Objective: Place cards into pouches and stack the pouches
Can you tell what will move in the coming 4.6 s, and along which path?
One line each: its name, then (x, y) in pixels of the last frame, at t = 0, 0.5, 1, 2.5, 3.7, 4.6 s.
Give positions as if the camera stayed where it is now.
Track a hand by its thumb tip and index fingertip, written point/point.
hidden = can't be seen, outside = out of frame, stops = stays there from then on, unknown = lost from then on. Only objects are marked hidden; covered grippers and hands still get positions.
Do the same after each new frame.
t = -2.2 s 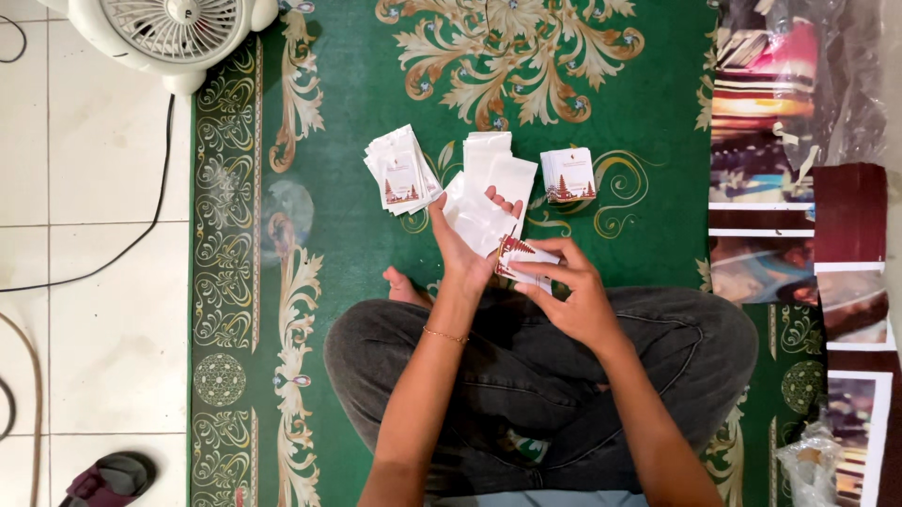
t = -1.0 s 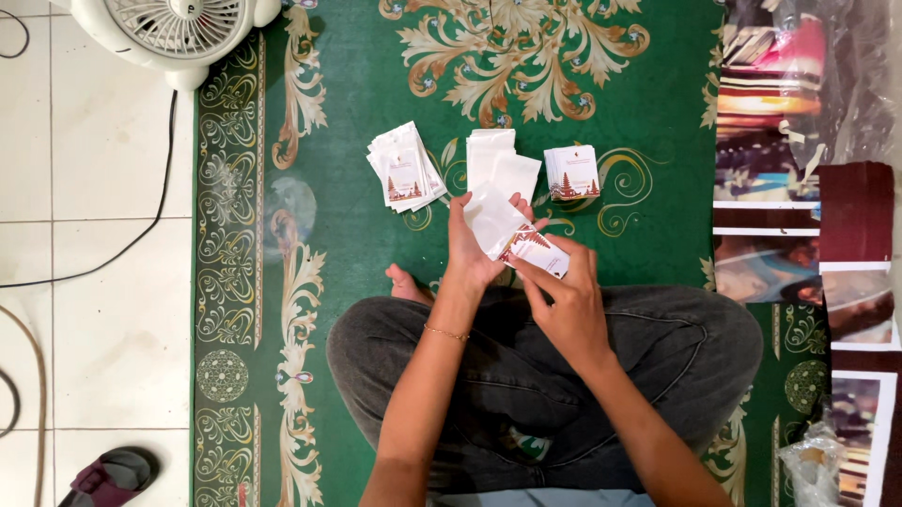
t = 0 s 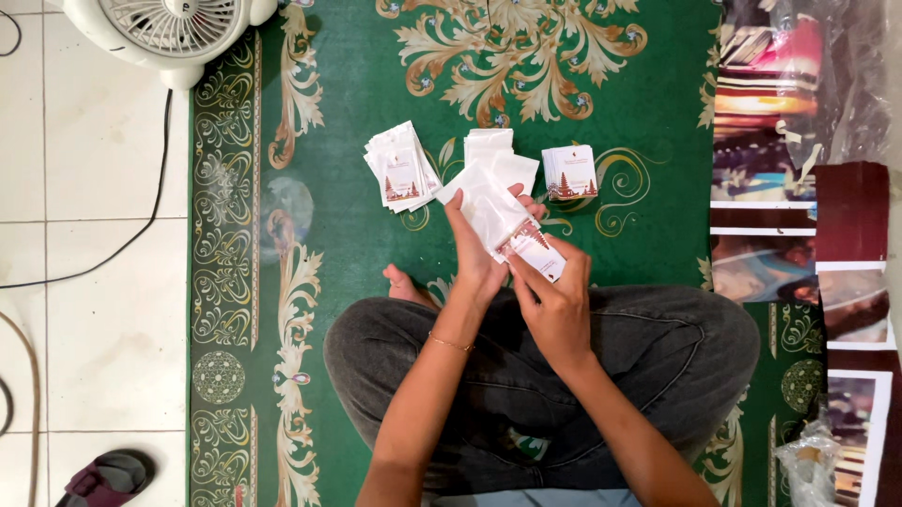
white card with red temple print: (533, 251) (526, 249) (526, 244) (550, 229) (544, 209) (390, 168)
white pouch with clear front: (488, 211) (483, 207) (483, 205) (547, 223) (547, 206) (389, 164)
left hand: (458, 190)/(519, 185) (462, 191)/(519, 184) (439, 191)/(513, 172) (503, 192)/(511, 182) (519, 226)/(501, 207) (483, 261)/(492, 252)
right hand: (516, 267)/(511, 255) (512, 265)/(508, 253) (545, 258)/(556, 243) (558, 237)/(568, 225) (566, 238)/(564, 224) (407, 169)/(417, 161)

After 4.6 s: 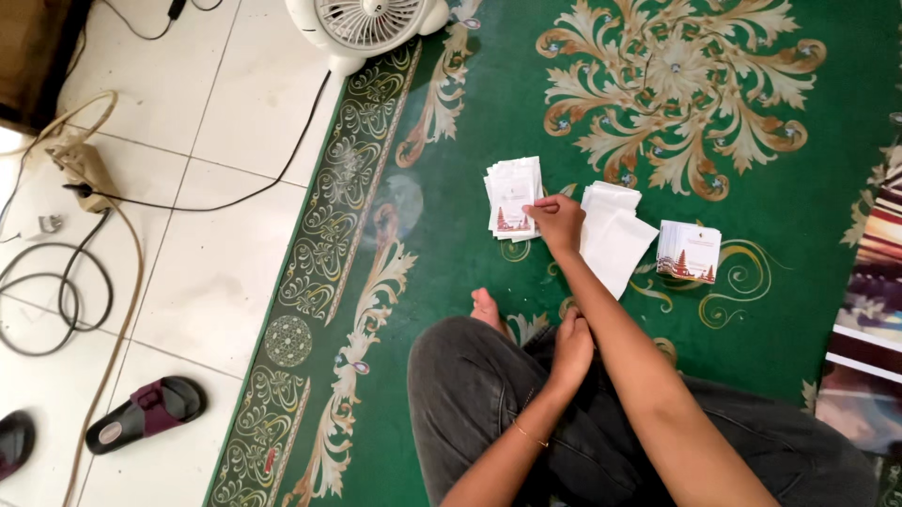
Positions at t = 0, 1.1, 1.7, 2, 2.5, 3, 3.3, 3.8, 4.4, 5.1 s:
white pouch with clear front: (620, 249) (618, 256) (614, 288) (592, 281) (628, 302) (643, 306) (633, 309) (630, 302) (627, 297) (608, 291)
left hand: (583, 319)/(592, 311) (593, 318)/(596, 305) (597, 296)/(604, 299) (599, 306)/(589, 309) (615, 309)/(598, 307) (624, 324)/(624, 316) (622, 322)/(620, 319) (633, 324)/(626, 325) (590, 265)/(644, 254) (571, 260)/(630, 255)
right hand: (528, 206)/(538, 201) (606, 296)/(604, 281) (636, 313)/(637, 311) (650, 330)/(658, 312) (631, 325)/(636, 319) (621, 331)/(625, 322) (626, 330)/(632, 332) (645, 337)/(636, 321) (636, 326)/(641, 313) (624, 328)/(644, 308)

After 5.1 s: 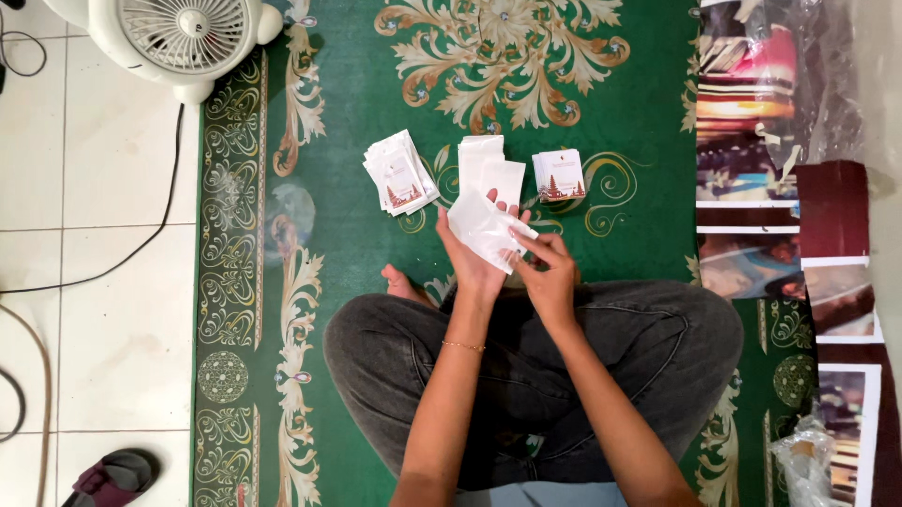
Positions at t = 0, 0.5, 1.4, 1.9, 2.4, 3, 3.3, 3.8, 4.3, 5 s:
white pouch with clear front: (489, 230) (481, 232) (469, 221) (471, 223) (478, 236) (465, 237) (473, 237) (483, 246) (484, 246) (481, 232)
white card with red temple print: (561, 175) (561, 175) (566, 185) (574, 198) (549, 238) (537, 264) (518, 276) (523, 266) stops
left hand: (440, 210)/(495, 191) (454, 214)/(501, 211) (442, 198)/(481, 198) (442, 199)/(482, 197) (456, 210)/(503, 211) (441, 212)/(480, 211) (446, 213)/(489, 213) (452, 211)/(501, 213) (461, 216)/(506, 219) (465, 216)/(509, 213)
right hand: (507, 257)/(516, 233) (499, 260)/(506, 238) (576, 180)/(588, 172) (576, 212)/(593, 177) (537, 254)/(574, 211) (528, 281)/(530, 258) (510, 295)/(505, 277) (516, 287)/(506, 279) (515, 289)/(508, 282) (511, 283)/(504, 268)

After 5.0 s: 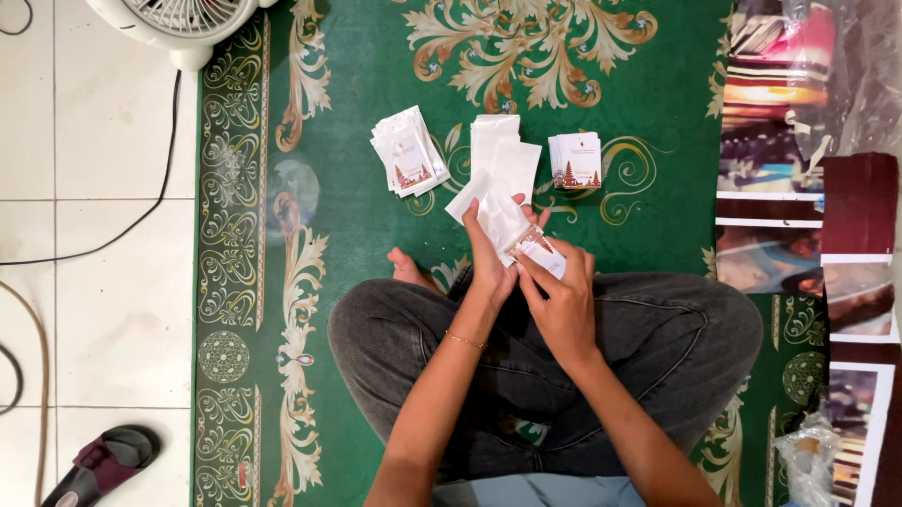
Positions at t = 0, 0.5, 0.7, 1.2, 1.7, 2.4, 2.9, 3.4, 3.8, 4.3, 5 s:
white pouch with clear front: (492, 215) (494, 215) (494, 212) (494, 211) (493, 207) (504, 189) (494, 198) (498, 197) (518, 187) (511, 194) (520, 194)
white card with red temple print: (537, 253) (537, 254) (538, 255) (538, 259) (532, 254) (537, 239) (532, 249) (527, 246) (547, 237) (554, 238) (560, 233)
left hand: (475, 198)/(522, 196) (480, 201)/(527, 200) (477, 202)/(527, 201) (476, 201)/(527, 204) (463, 202)/(530, 199) (533, 214)/(540, 195) (451, 213)/(540, 188) (453, 214)/(543, 195) (478, 194)/(528, 189) (522, 230)/(509, 262) (532, 248)/(537, 252)
right hand: (523, 270)/(517, 255) (521, 268)/(517, 255) (521, 267)/(518, 255) (520, 268)/(521, 253) (544, 265)/(550, 255) (551, 251)/(556, 247) (548, 261)/(553, 255) (541, 259)/(546, 255) (559, 252)/(564, 252) (567, 249)/(574, 245) (576, 243)/(581, 241)

